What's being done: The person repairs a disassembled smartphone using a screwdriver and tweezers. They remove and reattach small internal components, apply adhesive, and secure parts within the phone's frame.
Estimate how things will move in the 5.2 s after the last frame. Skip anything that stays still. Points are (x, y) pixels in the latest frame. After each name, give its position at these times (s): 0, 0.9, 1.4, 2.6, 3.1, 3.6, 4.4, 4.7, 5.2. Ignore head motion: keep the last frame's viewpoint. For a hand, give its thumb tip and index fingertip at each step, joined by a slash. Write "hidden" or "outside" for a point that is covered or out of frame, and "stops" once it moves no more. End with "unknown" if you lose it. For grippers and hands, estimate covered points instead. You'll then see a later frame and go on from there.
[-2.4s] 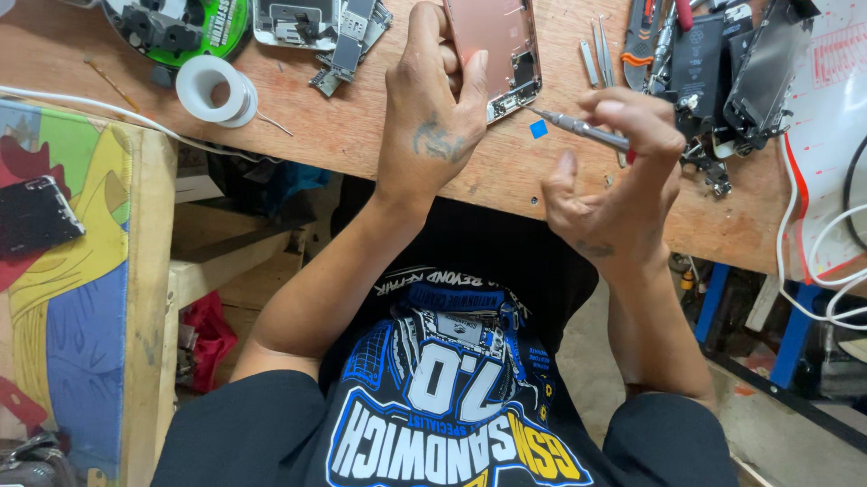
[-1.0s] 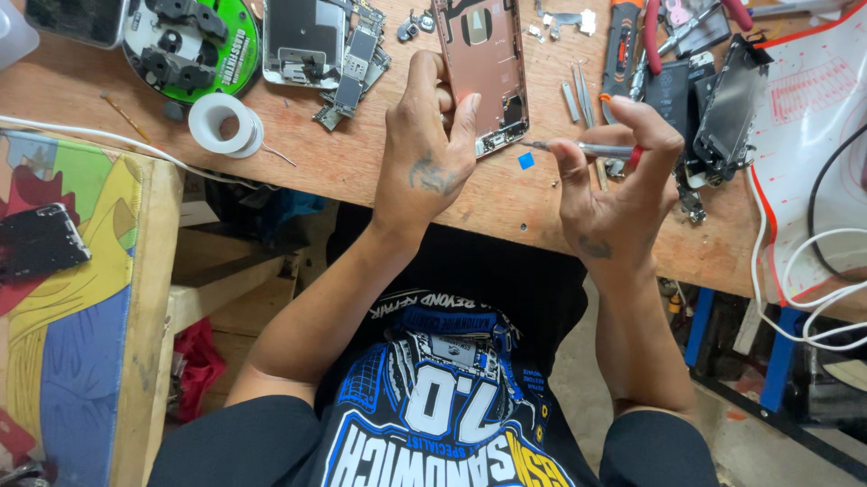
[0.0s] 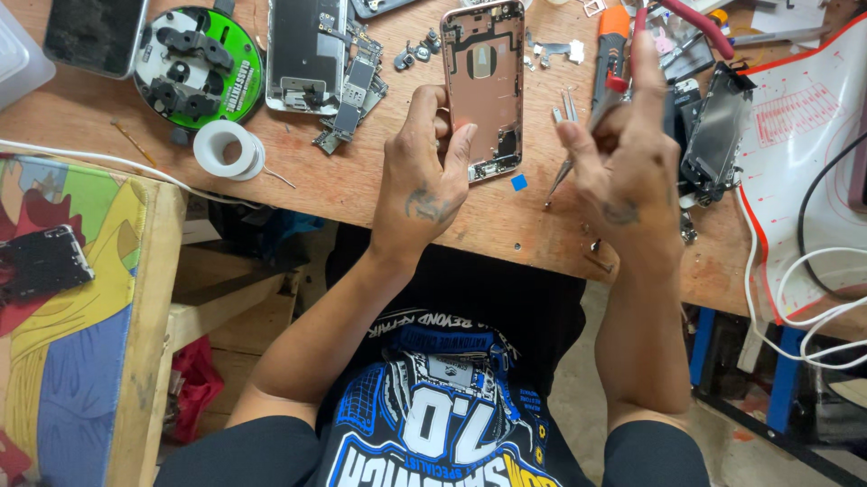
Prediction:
rose-gold phone housing: (484, 89) (492, 89) (530, 161) (413, 77) (407, 81) (404, 85) (401, 82) (395, 83) (385, 80)
red-capped precision screwdriver: (583, 142) (557, 157) stops
left hand: (470, 125)/(461, 108) (475, 128)/(466, 108) (464, 166)/(496, 151) (424, 107)/(410, 109) (419, 109)/(408, 114) (418, 108)/(406, 113) (413, 113)/(404, 119) (408, 109)/(399, 113) (402, 105)/(395, 111)
right hand: (564, 125)/(657, 44) (523, 133)/(534, 133) (546, 146)/(551, 131) (509, 145)/(518, 143) (499, 145)/(511, 144) (491, 149)/(504, 149) (549, 51)/(563, 71) (545, 35)/(566, 52) (467, 133)/(472, 128)

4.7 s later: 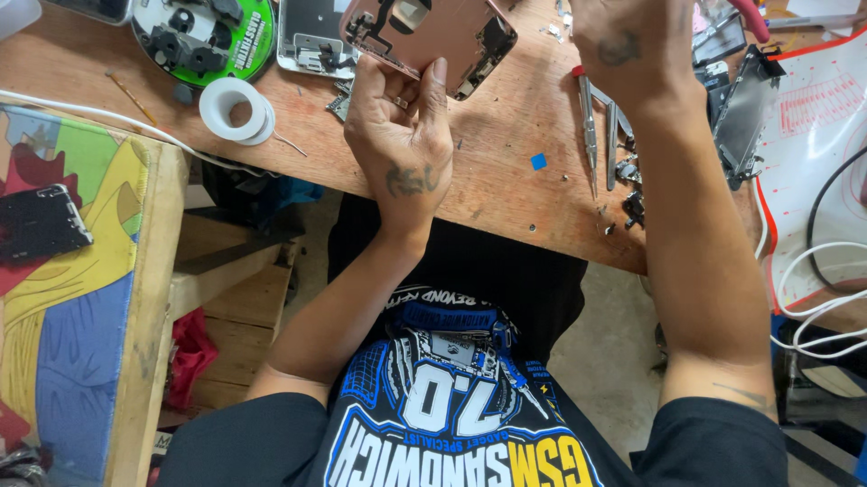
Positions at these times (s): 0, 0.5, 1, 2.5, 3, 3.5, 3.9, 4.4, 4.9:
rose-gold phone housing: (429, 34) (418, 30) (423, 36) (509, 64) (493, 56) (490, 54) (491, 55) (499, 59) (500, 60)
left hand: (441, 65)/(430, 69) (435, 60)/(426, 67) (437, 61)/(429, 65) (515, 68)/(495, 47) (501, 61)/(480, 40) (503, 70)/(475, 38) (504, 66)/(476, 33) (506, 74)/(487, 37) (510, 78)/(490, 35)
right hand: outside/(605, 16) (496, 99)/(503, 94) outside (560, 80)/(567, 84) unknown

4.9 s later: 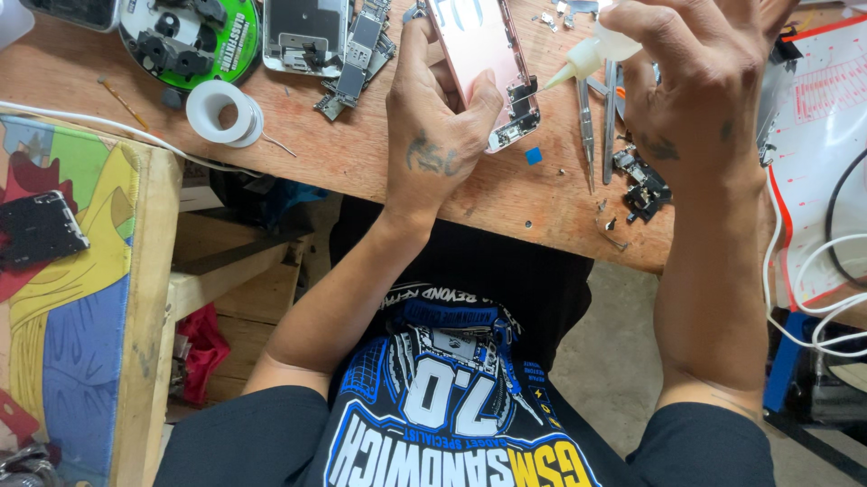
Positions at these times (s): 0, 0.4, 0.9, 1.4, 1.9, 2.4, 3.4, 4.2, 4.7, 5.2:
needle-tip plastic squeeze bottle: (614, 38) (615, 34) (617, 33) (637, 36) (631, 38) (627, 29) (602, 22) hidden hidden hidden
left hand: (492, 74)/(470, 32) (491, 74)/(471, 30) (489, 74)/(470, 34) (484, 71)/(462, 29) (483, 70)/(458, 26) (482, 71)/(454, 37) (480, 71)/(452, 37) (490, 76)/(470, 32) (486, 73)/(457, 31) (488, 72)/(458, 47)
right hand: (656, 65)/(628, 41) (659, 66)/(631, 41) (673, 62)/(634, 35) (685, 66)/(656, 33) (683, 64)/(649, 39) (679, 66)/(647, 33) (592, 25)/(642, 6) unknown

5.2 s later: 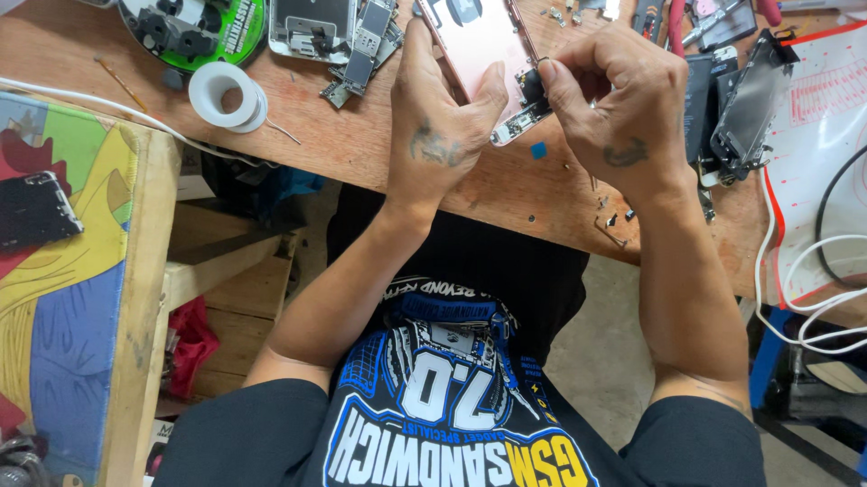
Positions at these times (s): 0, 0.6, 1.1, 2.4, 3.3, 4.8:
rose-gold phone housing: (484, 51) (482, 52) (484, 51) (486, 55) (456, 39) (455, 39)
left hand: (502, 65)/(473, 38) (503, 66)/(469, 45) (504, 67)/(471, 36) (500, 70)/(469, 33) (481, 56)/(482, 64) (477, 56)/(484, 79)

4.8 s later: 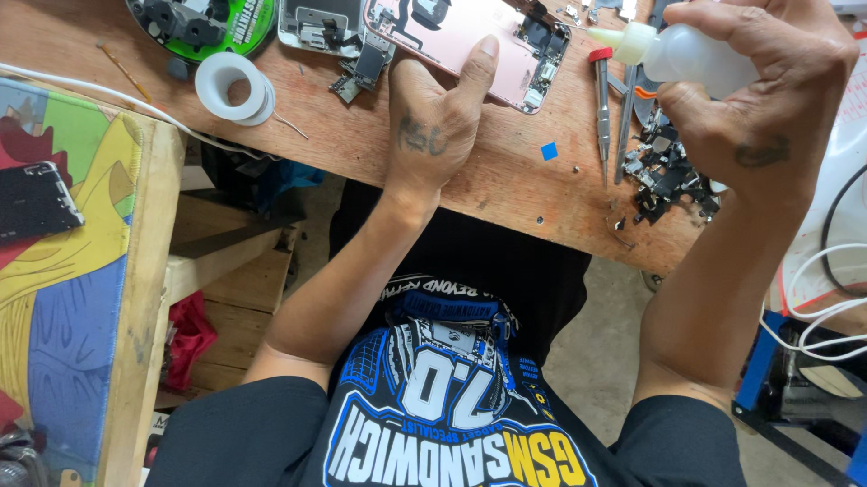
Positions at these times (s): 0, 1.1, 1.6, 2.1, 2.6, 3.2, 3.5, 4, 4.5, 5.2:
rose-gold phone housing: (469, 34) (480, 40) (491, 46) (494, 47) (500, 50) (503, 50) (497, 50) (504, 46) (520, 57) (552, 48)
needle-tip plastic squeeze bottle: (684, 58) hidden hidden hidden hidden hidden hidden hidden outside outside
left hand: (491, 52)/(496, 76) (501, 58)/(510, 60) (515, 66)/(521, 60) (517, 65)/(511, 55) (522, 68)/(521, 88) (522, 67)/(520, 77) (520, 70)/(520, 82) (511, 59)/(511, 36) (540, 93)/(535, 96) (584, 107)/(570, 82)
right hand: (702, 104)/(695, 35) outside (580, 55)/(580, 37) (577, 54)/(584, 53) (585, 55)/(589, 55) (587, 56)/(591, 56) (582, 55)/(588, 56) (567, 79)/(577, 81) (574, 99)/(592, 99) (607, 108)/(630, 112)

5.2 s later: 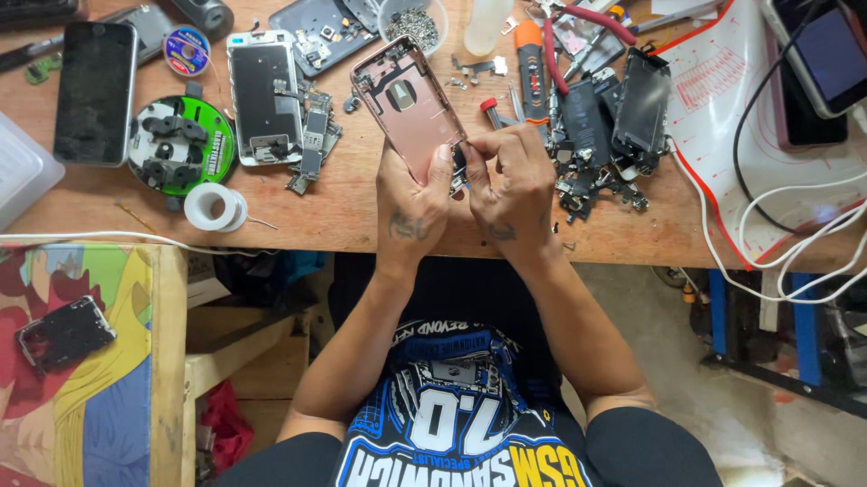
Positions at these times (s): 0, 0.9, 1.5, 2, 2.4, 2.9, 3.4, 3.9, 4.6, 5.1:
rose-gold phone housing: (412, 115) (435, 93) (435, 93) (438, 92) (437, 89) (433, 89) (432, 90) (428, 88) (446, 89) (447, 90)
left hand: (445, 147)/(437, 133) (458, 136)/(453, 114) (460, 132)/(452, 108) (456, 133)/(450, 111) (456, 133)/(452, 114) (452, 128)/(450, 122) (453, 128)/(453, 123) (442, 126)/(445, 107) (458, 132)/(453, 103) (460, 132)/(454, 101)
right hand: (466, 145)/(479, 144) (480, 136)/(489, 140) (477, 135)/(486, 137) (478, 135)/(486, 139) (477, 134)/(484, 141) (478, 136)/(486, 141) (475, 141)/(483, 141) (463, 155)/(466, 128) (475, 141)/(477, 143) (477, 142)/(479, 144)

